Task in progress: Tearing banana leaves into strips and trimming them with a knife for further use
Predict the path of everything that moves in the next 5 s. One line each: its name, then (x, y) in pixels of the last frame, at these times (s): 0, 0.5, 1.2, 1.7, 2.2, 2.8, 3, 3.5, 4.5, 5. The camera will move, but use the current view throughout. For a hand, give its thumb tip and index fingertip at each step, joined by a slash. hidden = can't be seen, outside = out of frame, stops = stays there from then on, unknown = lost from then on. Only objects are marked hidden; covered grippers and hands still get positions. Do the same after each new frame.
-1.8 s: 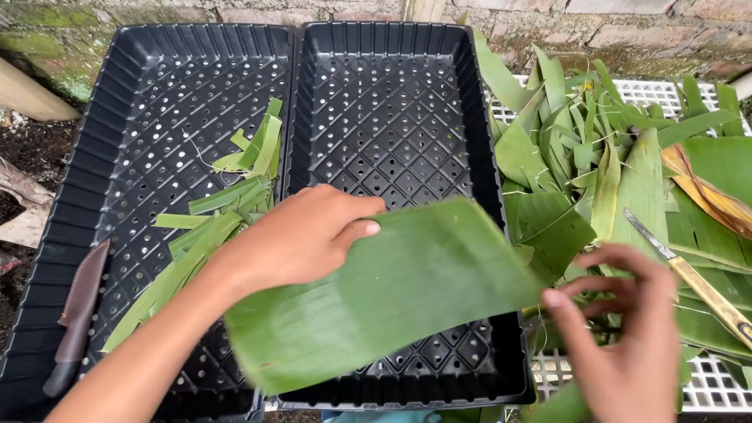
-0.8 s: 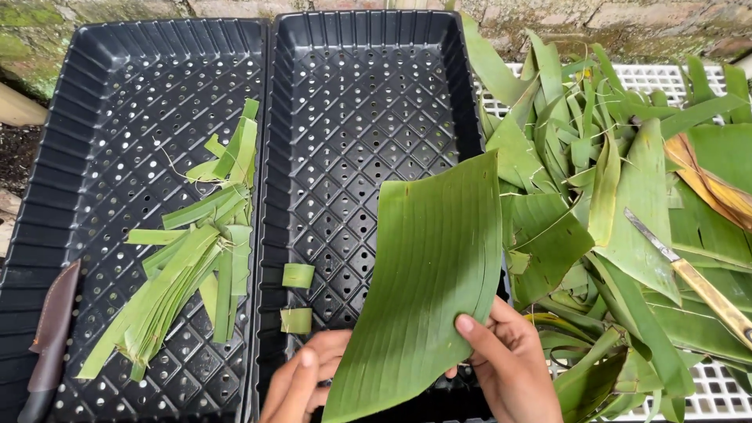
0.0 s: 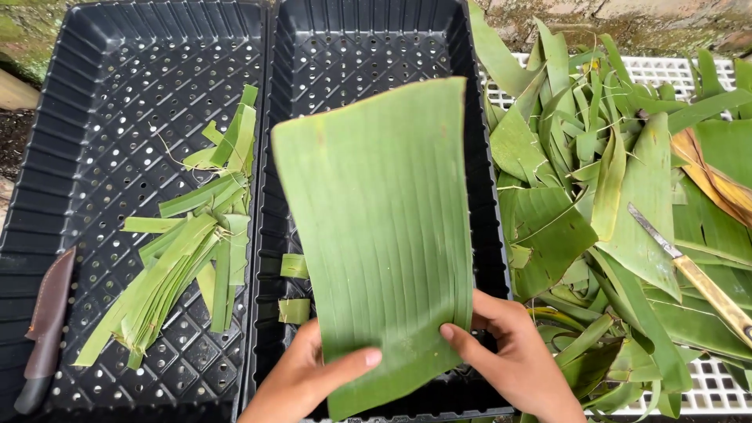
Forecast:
banana leaf piece (strip bundle): (382, 235) (401, 219) (422, 325) (386, 218) (446, 258) (397, 276) (403, 295) (407, 301) (390, 302) (349, 299)
left hand: (378, 354)/(360, 327) (391, 299)/(388, 309) (368, 309)/(376, 298) (364, 281)/(359, 297) (387, 217)/(376, 172) (392, 257)/(391, 233) (395, 286)/(376, 301) (395, 271)/(349, 303) (384, 205)/(359, 234) (313, 170)/(299, 210)
right hand: (442, 326)/(425, 315) (449, 303)/(438, 300) (448, 293)/(442, 295) (477, 299)/(487, 260) (487, 259)/(475, 251) (438, 305)/(416, 293) (459, 286)/(469, 310) (442, 267)/(469, 286) (440, 269)/(444, 306) (523, 255)/(536, 301)

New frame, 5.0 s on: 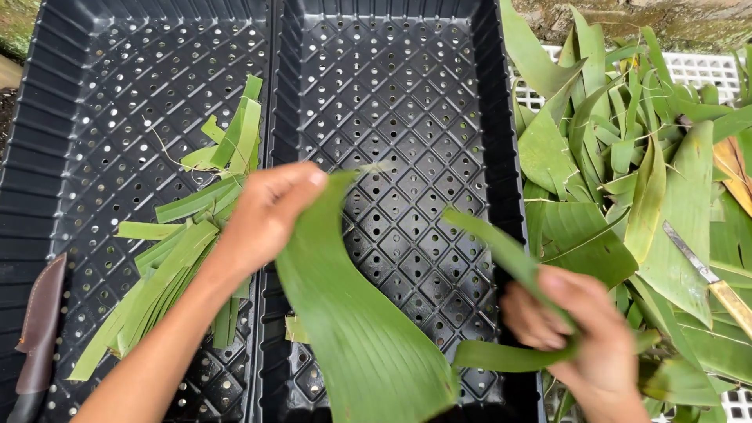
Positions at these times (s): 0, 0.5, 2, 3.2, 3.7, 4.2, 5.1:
banana leaf piece (strip bundle): (358, 323) (334, 298) (389, 341) (392, 342) (360, 304) (318, 327) (388, 324)
left hand: (321, 177)/(304, 220) (313, 177)/(312, 216) (385, 229)/(392, 240) (393, 231)/(391, 259) (298, 174)/(315, 189) (273, 177)/(268, 210) (379, 208)/(391, 212)

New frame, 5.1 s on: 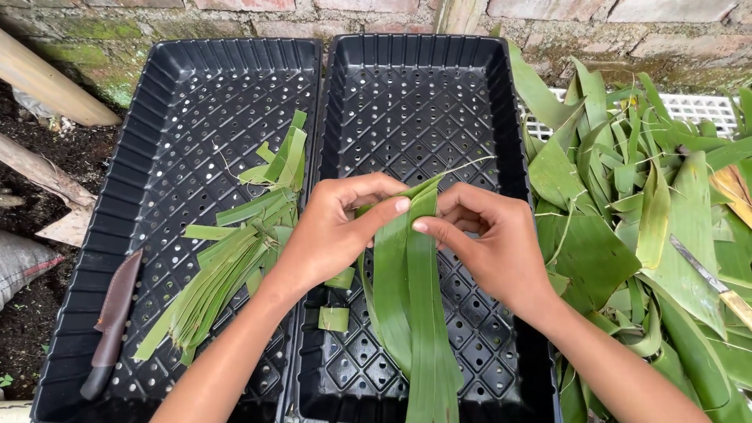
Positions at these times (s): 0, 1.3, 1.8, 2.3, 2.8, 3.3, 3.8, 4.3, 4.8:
banana leaf piece (strip bundle): (414, 300) (422, 302) (419, 306) (362, 269) (376, 270) (428, 294) (423, 283) (443, 276) (456, 277)
left hand: (408, 201)/(418, 206) (411, 215)/(414, 230) (415, 199)/(417, 222) (308, 157)/(304, 168) (366, 157)/(363, 178) (420, 186)/(428, 187) (424, 195)/(429, 189) (422, 202)/(421, 204) (426, 216)/(431, 226)
right hand: (416, 226)/(435, 232) (426, 227)/(433, 230) (439, 227)/(438, 232) (562, 278)/(541, 287) (508, 235)/(495, 236) (423, 226)/(435, 236) (429, 227)/(455, 236) (431, 217)/(451, 226) (442, 220)/(477, 239)

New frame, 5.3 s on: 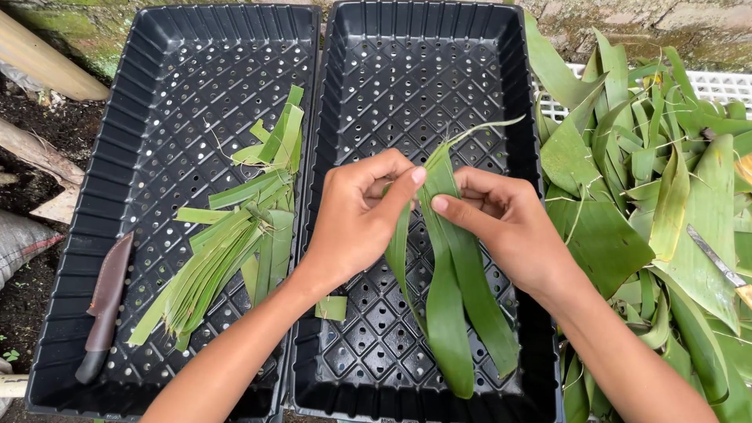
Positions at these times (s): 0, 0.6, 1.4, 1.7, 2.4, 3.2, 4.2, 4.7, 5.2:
banana leaf piece (strip bundle): (452, 270) (349, 232) (452, 253) (449, 248) (449, 263) (389, 263) (471, 229) (455, 231) (442, 204)
left hand: (423, 171)/(411, 204) (260, 105)/(269, 123) (406, 146)/(416, 163) (403, 147)/(425, 159) (439, 170)/(453, 181) (378, 147)/(402, 164) (472, 135)/(477, 122) (446, 139)/(465, 165) (443, 196)/(465, 207)
right hand: (434, 201)/(463, 219) (655, 262)/(633, 273) (422, 191)/(424, 185) (426, 188)/(421, 183) (452, 186)/(437, 178) (709, 96)/(691, 104) (449, 236)/(462, 268) (452, 254)/(440, 280) (469, 258)/(456, 270)

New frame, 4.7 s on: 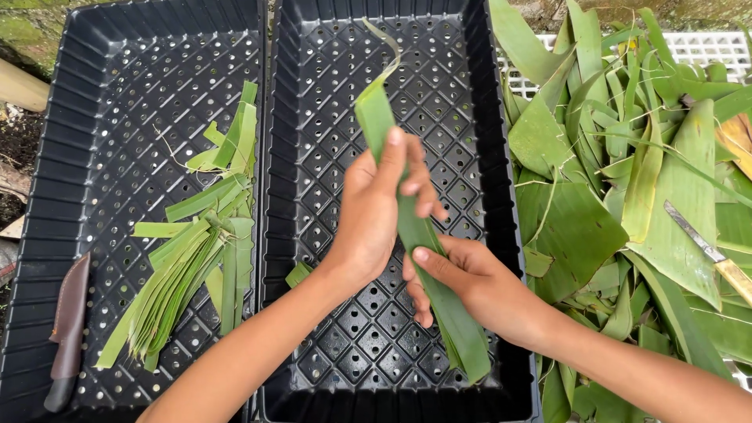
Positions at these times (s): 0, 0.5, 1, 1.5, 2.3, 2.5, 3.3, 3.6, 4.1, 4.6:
banana leaf piece (strip bundle): (417, 229) (403, 201) (454, 217) (426, 276) (426, 273) (425, 272) (436, 266) stops
left hand: (398, 132)/(423, 158) (403, 193)/(428, 202) (442, 249)/(459, 263) (431, 241)/(460, 225) (434, 256)/(459, 231) (433, 256)/(455, 218) (442, 257)/(439, 221) (442, 249)/(437, 228) (447, 231)/(444, 229) (444, 235)/(451, 233)
right hand: (417, 253)/(407, 281) (434, 257)/(424, 269) (461, 192)/(486, 215) (445, 233)/(426, 225) (448, 242)/(429, 227) (451, 254)/(429, 221) (446, 214)/(445, 219) (447, 212)/(448, 218) (448, 210)/(448, 220) (476, 219)/(449, 195)

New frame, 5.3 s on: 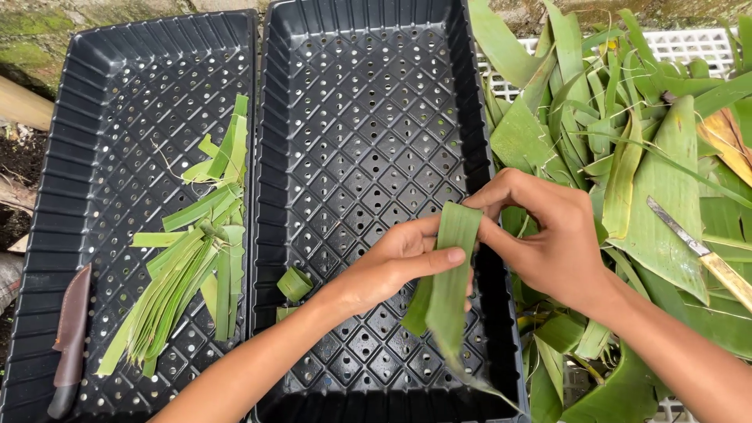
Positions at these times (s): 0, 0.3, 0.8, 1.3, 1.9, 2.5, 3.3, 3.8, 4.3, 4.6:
banana leaf piece (strip bundle): (448, 276) (444, 276) (434, 280) (417, 287) (515, 243) (587, 235) (494, 263) (386, 282) (346, 293) (345, 293)
knife with pale wooden handle: (713, 263) (713, 263) (713, 263) (713, 263) (713, 263) (751, 267) (627, 258) (483, 241) (447, 243) (446, 242)
left hand: (462, 254)/(482, 241) (467, 265)/(479, 257) (459, 263)/(486, 260) (440, 277)/(456, 285) (544, 217)/(558, 235) (613, 206)/(618, 228) (513, 239)/(531, 245) (395, 253)/(423, 251) (356, 262)/(383, 269) (355, 262)/(378, 276)
right hand: (469, 211)/(468, 212) (476, 210)/(478, 213) (481, 248)/(443, 215) (465, 264)/(430, 242) (683, 248)/(708, 222) (725, 269)/(720, 251) (595, 259)/(591, 233) (470, 247)/(462, 223) (428, 247)/(423, 227) (427, 248)/(424, 228)

